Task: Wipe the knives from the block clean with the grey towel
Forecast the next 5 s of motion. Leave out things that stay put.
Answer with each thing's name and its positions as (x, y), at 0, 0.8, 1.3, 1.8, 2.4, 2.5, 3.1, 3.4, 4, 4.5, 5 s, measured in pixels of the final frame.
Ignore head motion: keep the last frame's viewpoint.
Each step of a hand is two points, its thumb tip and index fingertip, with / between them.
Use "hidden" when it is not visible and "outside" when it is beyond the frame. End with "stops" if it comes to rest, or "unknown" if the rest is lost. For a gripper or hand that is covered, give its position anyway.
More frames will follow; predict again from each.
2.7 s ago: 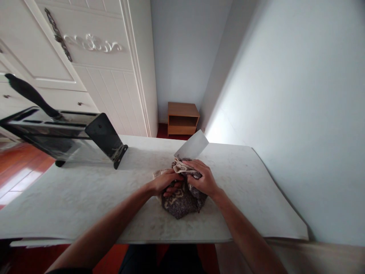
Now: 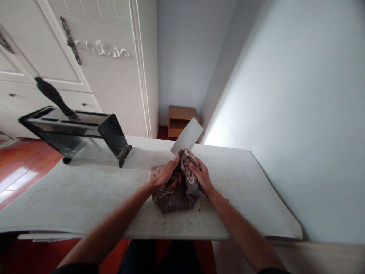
steel cleaver with black handle: (183, 144) (193, 144) (208, 144) (207, 143) (212, 140) (211, 139) (215, 139) (212, 141) (206, 144) (206, 147) (197, 151)
grey patterned towel: (177, 190) (176, 189) (186, 180) (187, 182) (185, 185) (185, 185) (185, 186) (186, 186) (188, 184) (192, 183) (191, 189)
left hand: (177, 156)/(182, 178) (190, 170)/(187, 162) (185, 168)/(189, 160) (188, 172)/(190, 168) (188, 172)/(184, 173) (190, 171)/(186, 173) (192, 173)/(182, 167) (192, 171)/(185, 167) (189, 172)/(189, 169) (193, 175)/(187, 171) (195, 181)/(191, 183)
right hand: (189, 164)/(188, 158) (190, 163)/(191, 160) (203, 156)/(203, 154) (201, 158)/(197, 160) (192, 163)/(194, 161) (194, 161)/(196, 161) (193, 162)/(195, 162) (194, 161)/(194, 160) (201, 154)/(199, 155) (207, 152)/(205, 153) (199, 159)/(197, 159)

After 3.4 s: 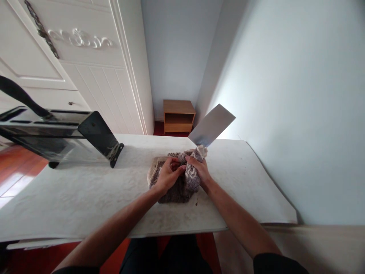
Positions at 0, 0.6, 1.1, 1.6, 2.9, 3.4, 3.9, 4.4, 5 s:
steel cleaver with black handle: (206, 134) (199, 137) (200, 140) (191, 146) (185, 149) (160, 144) (76, 160) hidden hidden
grey patterned towel: (180, 183) (183, 180) (187, 179) (186, 185) (194, 167) (182, 173) stops
left hand: (187, 167)/(180, 163) (184, 168)/(184, 165) (187, 171)/(181, 167) (190, 177)/(186, 179) (183, 169)/(172, 175) (159, 173)/(151, 181) (37, 254)/(53, 236) unknown
right hand: (187, 157)/(189, 155) (194, 149)/(194, 149) (202, 146)/(199, 147) (193, 154)/(191, 153) (214, 143)/(211, 143) (196, 150)/(198, 148) (196, 152)/(197, 151) (195, 154)/(198, 153) (195, 155)/(198, 154)

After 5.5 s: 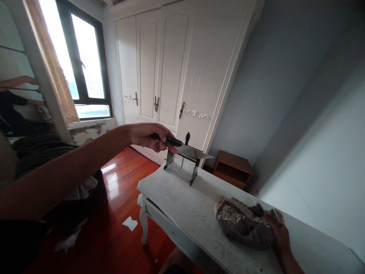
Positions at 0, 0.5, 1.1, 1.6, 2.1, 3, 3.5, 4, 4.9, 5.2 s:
steel cleaver with black handle: (186, 151) (184, 149) (188, 134) (232, 165) (252, 206) (261, 216) (263, 213) (266, 216) (225, 153) (198, 132)
grey patterned towel: (247, 225) (246, 224) (244, 222) (238, 221) (237, 219) (232, 217) (230, 220) (240, 234) (236, 234) (236, 233)
left hand: (165, 143)/(177, 144) (169, 136)/(175, 139) (171, 123)/(177, 124) (221, 173)/(220, 166) (245, 231)/(251, 223) (251, 244)/(260, 228) (289, 269)/(277, 259) (287, 219)/(271, 225) (233, 105)/(222, 120) (205, 92)/(199, 99)
right hand: (264, 211)/(265, 216) (263, 211)/(265, 217) (263, 210)/(264, 214) (264, 210)/(263, 212) (268, 211)/(258, 209) (260, 213)/(258, 214) (260, 213)/(263, 224) (262, 211)/(255, 208) (259, 214)/(252, 208) (258, 214)/(255, 210)

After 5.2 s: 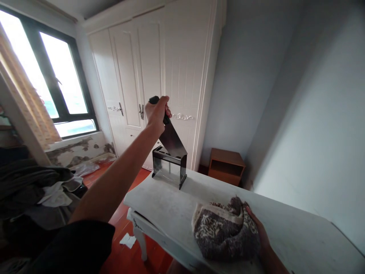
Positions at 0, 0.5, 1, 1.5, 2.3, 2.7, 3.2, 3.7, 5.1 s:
steel cleaver with black handle: (170, 137) (168, 137) (173, 139) (176, 140) (175, 141) (176, 149) (173, 163) (173, 165) (175, 161)
left hand: (169, 98)/(164, 105) (175, 108)/(172, 111) (186, 115)/(181, 117) (189, 116)/(183, 119) (186, 117)/(183, 119) (186, 130)/(182, 134) (186, 141)/(182, 145) (186, 144)/(182, 148) (168, 147)/(167, 141)

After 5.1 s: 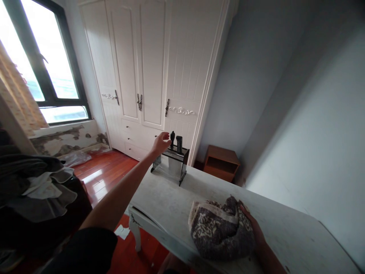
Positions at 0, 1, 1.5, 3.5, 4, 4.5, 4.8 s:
grey patterned towel: (221, 229) (222, 229) (220, 229) (239, 217) (241, 219) (246, 226) (246, 227)
honing steel rod with black handle: (172, 146) (174, 130) (175, 128) (259, 201) (259, 207) (263, 215) (260, 215)
left hand: (170, 142)/(170, 135) (178, 117)/(179, 111) (181, 111)/(179, 98) (242, 208)/(245, 204) (237, 206)/(243, 204) (245, 209)/(244, 209) (245, 207)/(241, 211)
right hand: (239, 205)/(236, 200) (239, 204)/(233, 201) (239, 204)/(234, 201) (262, 209)/(260, 206) (257, 203)/(251, 201) (275, 207)/(263, 207) (276, 208)/(265, 209)

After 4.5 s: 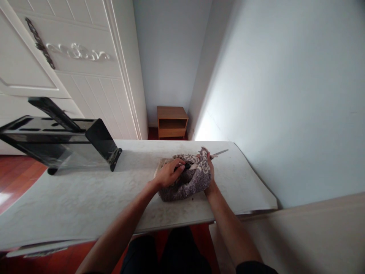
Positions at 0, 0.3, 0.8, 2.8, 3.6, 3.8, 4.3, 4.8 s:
grey patterned towel: (187, 179) (187, 180) hidden (192, 173) (192, 171) (190, 171) (187, 174) (185, 180)
honing steel rod with black handle: (200, 162) (197, 164) (192, 162) (183, 155) (183, 158) (182, 159) (186, 159) (192, 153)
left hand: (184, 166)/(185, 165) (183, 165)/(182, 169) (178, 164)/(178, 164) (167, 163)/(165, 160) (168, 165)/(167, 162) (168, 166)/(166, 168) (174, 169)/(168, 172) (179, 167)/(175, 170)

